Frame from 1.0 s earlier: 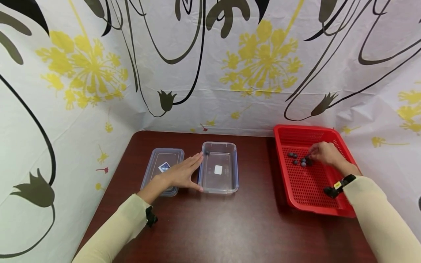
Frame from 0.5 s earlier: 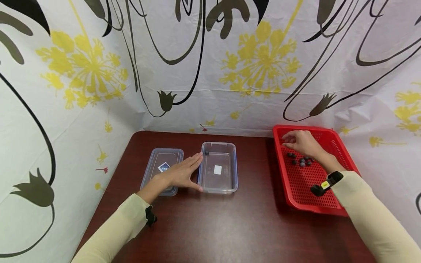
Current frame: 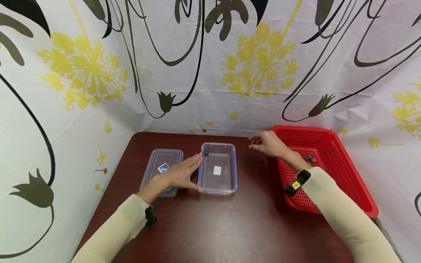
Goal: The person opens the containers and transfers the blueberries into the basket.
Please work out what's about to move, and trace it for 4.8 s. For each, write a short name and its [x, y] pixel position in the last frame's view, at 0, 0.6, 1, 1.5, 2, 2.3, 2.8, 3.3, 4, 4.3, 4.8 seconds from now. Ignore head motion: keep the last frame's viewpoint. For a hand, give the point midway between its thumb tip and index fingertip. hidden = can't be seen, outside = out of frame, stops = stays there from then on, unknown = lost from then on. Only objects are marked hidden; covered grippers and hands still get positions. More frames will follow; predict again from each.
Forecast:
dark blue blueberry: [206, 153] [206, 153] [206, 153] [206, 153] [206, 155] [206, 156] [208, 155] [213, 151] [243, 140] [263, 136] [290, 142]
right hand: [253, 144] [222, 150] [215, 154] [214, 155] [212, 157] [211, 158] [213, 157] [219, 152] [248, 142] [267, 139] [294, 143]

